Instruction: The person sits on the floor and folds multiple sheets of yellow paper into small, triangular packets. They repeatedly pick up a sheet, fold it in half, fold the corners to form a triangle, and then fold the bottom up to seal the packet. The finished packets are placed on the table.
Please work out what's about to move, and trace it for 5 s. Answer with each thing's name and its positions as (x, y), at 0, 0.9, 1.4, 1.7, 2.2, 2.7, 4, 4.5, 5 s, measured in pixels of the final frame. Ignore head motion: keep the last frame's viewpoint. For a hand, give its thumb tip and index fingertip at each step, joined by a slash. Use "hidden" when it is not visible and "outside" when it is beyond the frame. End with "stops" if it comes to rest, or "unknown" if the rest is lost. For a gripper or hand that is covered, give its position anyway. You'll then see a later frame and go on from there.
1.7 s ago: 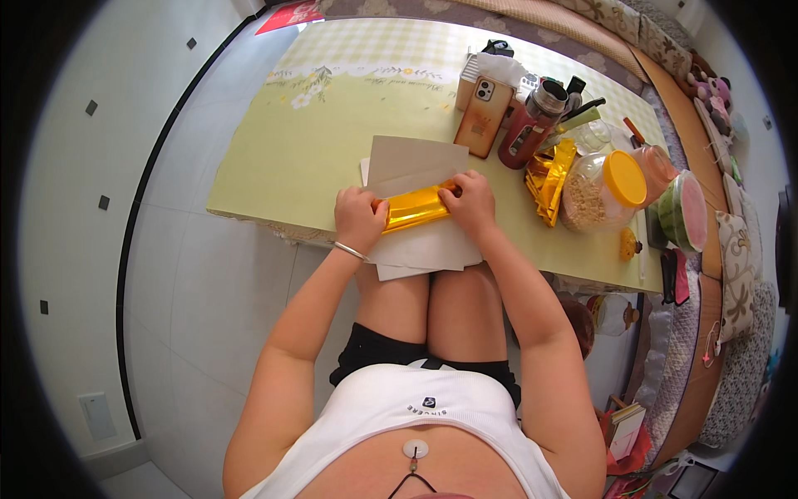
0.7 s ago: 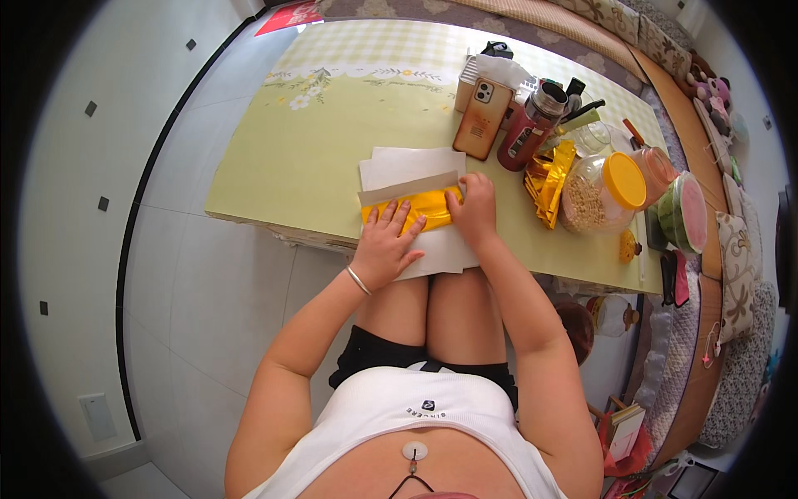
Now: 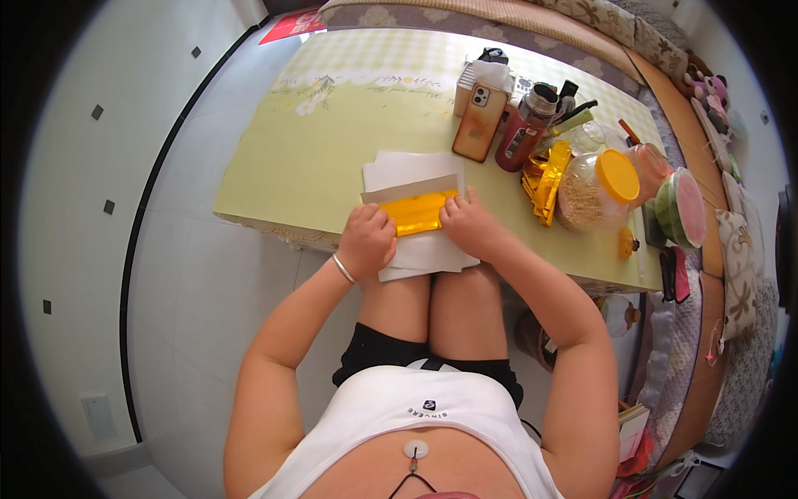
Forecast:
gold foil paper sheet: (413, 208) (400, 206) (391, 210) (391, 219) (410, 224) (414, 220) (415, 223) (423, 227) (421, 225)
left hand: (392, 241)/(390, 225) (409, 223)/(403, 230) (394, 237)/(387, 236) (357, 235)/(370, 221) (384, 249)/(397, 240) (379, 231)/(377, 226) (395, 232)/(386, 220) (405, 226)/(407, 214) (394, 249)/(393, 227)
right hand: (454, 224)/(450, 211) (423, 245)/(417, 216) (409, 272)/(402, 227) (421, 273)/(404, 246) (422, 258)/(423, 243) (416, 236)/(423, 236) (422, 233)/(415, 208) (429, 214)/(412, 199) (448, 227)/(443, 195)

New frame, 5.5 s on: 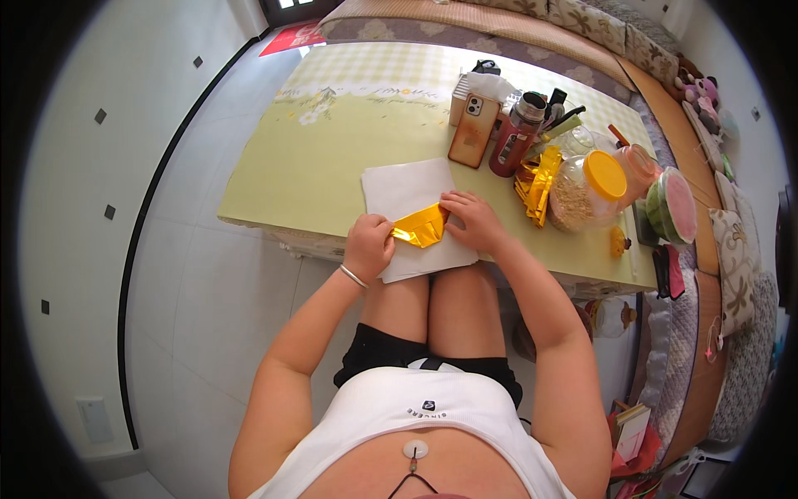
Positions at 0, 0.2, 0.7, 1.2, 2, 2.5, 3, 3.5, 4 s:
gold foil paper sheet: (419, 226) (421, 219) (412, 207) (414, 201) (413, 207) (413, 224) (422, 238) (458, 248) (550, 167)
left hand: (391, 235)/(392, 228) (386, 225)/(385, 220) (377, 216)/(373, 211) (376, 215)/(370, 212) (367, 217)/(368, 212) (370, 228)/(372, 223) (380, 227)/(383, 222) (410, 232)/(417, 219) (400, 241)/(406, 230)
right hand: (448, 229)/(442, 202) (448, 223)/(444, 205) (443, 213)/(447, 205) (455, 205)/(454, 199) (460, 217)/(455, 211) (455, 231)/(451, 224) (469, 231)/(463, 222) (501, 242)/(497, 235) (542, 201)/(548, 188)

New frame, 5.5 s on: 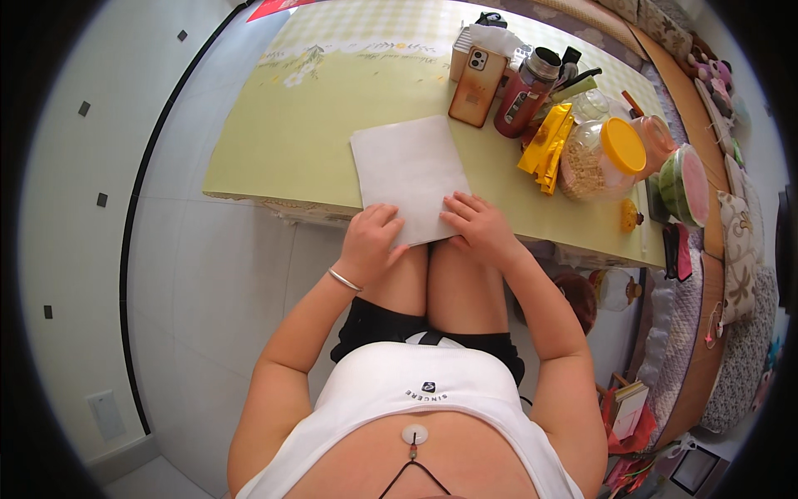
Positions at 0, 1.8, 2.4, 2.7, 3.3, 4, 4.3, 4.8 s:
left hand: (402, 246)/(401, 221) (369, 183)/(357, 163) (394, 220)/(395, 183) (368, 184)/(359, 158) (369, 171)/(369, 170) stops
right hand: (457, 235)/(448, 215) (453, 166)/(462, 173) (411, 220)/(417, 175) (455, 172)/(461, 145) (455, 152)/(452, 153) (453, 181)/(456, 190) (459, 171)/(457, 176) (453, 180)/(455, 191)

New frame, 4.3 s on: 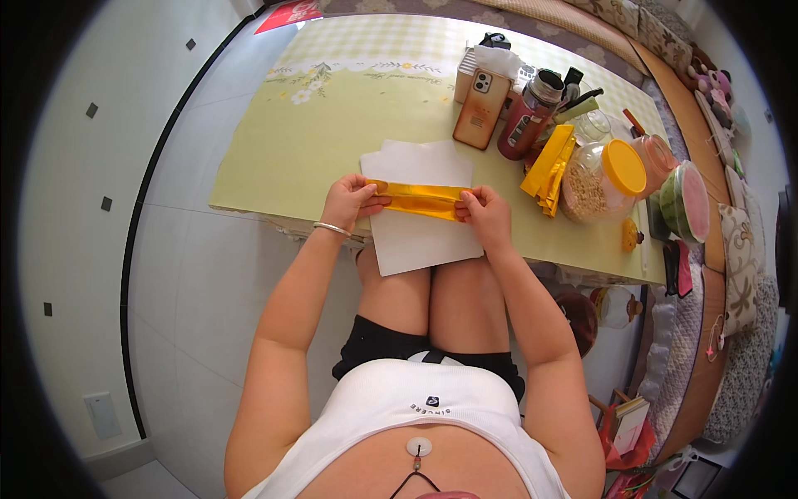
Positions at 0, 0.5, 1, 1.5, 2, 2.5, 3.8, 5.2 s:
left hand: (375, 185)/(376, 184) (376, 186)/(376, 187) (376, 197)/(367, 201) (383, 207)/(372, 211) (380, 208)/(369, 212) (381, 211)/(367, 213) (422, 215)/(419, 215) (384, 211)/(380, 212)
right hand: (463, 193)/(461, 198) (457, 202)/(458, 213) (460, 206)/(461, 212) (468, 199)/(471, 206) (463, 201)/(469, 203) (465, 201)/(474, 208) (461, 210)/(461, 201) (447, 192)/(450, 192)

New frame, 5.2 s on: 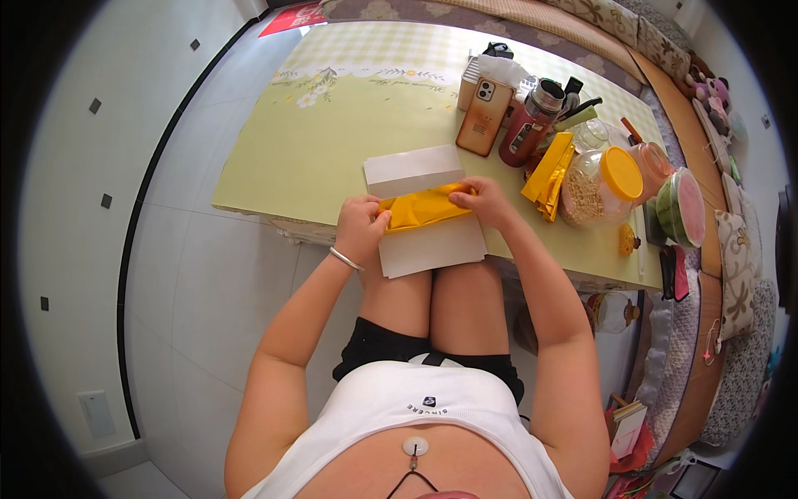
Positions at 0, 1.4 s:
left hand: (386, 215)/(382, 216) (394, 250)/(391, 204)
right hand: (449, 197)/(451, 197) (459, 234)/(459, 202)

